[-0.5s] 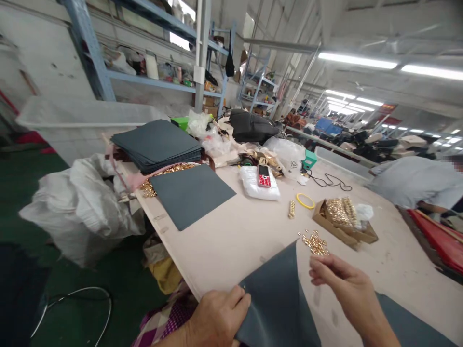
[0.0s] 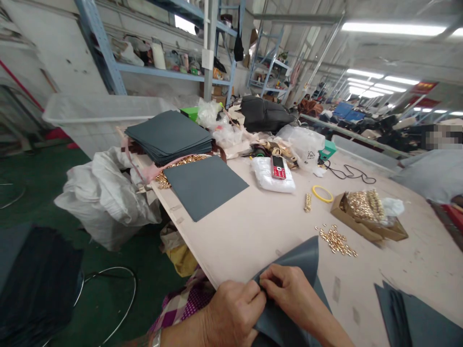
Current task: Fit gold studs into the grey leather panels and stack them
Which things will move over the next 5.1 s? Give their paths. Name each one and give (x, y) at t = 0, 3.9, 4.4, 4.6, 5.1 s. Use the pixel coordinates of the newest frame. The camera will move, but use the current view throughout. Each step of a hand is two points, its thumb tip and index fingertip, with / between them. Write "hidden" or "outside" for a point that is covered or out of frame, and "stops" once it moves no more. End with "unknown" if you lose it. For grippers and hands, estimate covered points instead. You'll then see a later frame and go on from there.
grey leather panel: (293, 289) outside stops
handful of gold studs: hidden (278, 297) (228, 276) (206, 267) (170, 251)
left hand: (256, 320)/(262, 307) (278, 304)/(284, 314) (251, 287)/(254, 283) (235, 263)/(241, 262) (185, 243)/(186, 248)
right hand: (266, 281)/(264, 292) (288, 306)/(280, 295) unknown

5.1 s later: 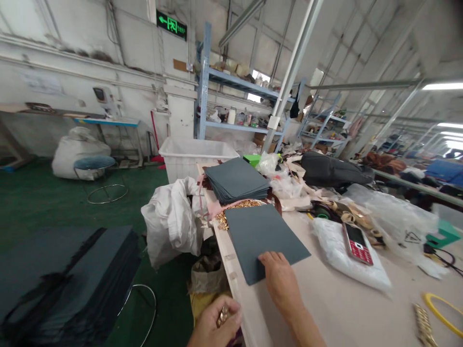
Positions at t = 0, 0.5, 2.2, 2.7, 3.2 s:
grey leather panel: (264, 238) (266, 324) hidden outside outside
left hand: (243, 314)/(238, 317) outside/(252, 335) unknown
right hand: (267, 261)/(259, 262) (277, 339)/(275, 345) outside outside outside

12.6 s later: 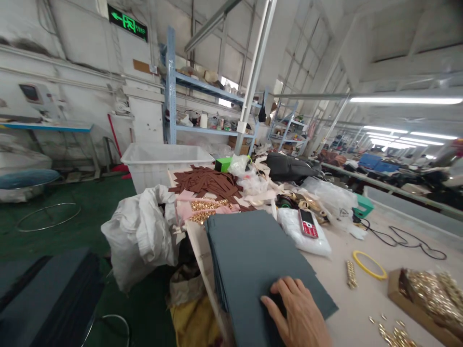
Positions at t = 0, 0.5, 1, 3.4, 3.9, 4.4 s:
right hand: (264, 298)/(271, 299) outside outside outside outside/(390, 344) outside

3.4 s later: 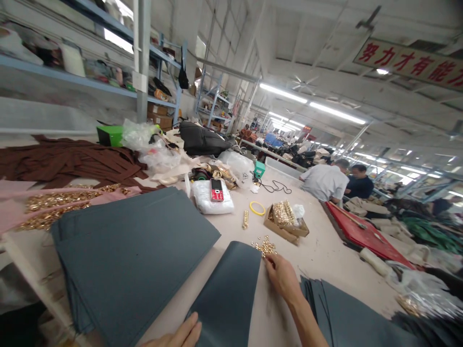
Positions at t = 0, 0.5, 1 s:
right hand: (271, 260)/(265, 259) (265, 257)/(260, 256) (224, 298)/(223, 299)

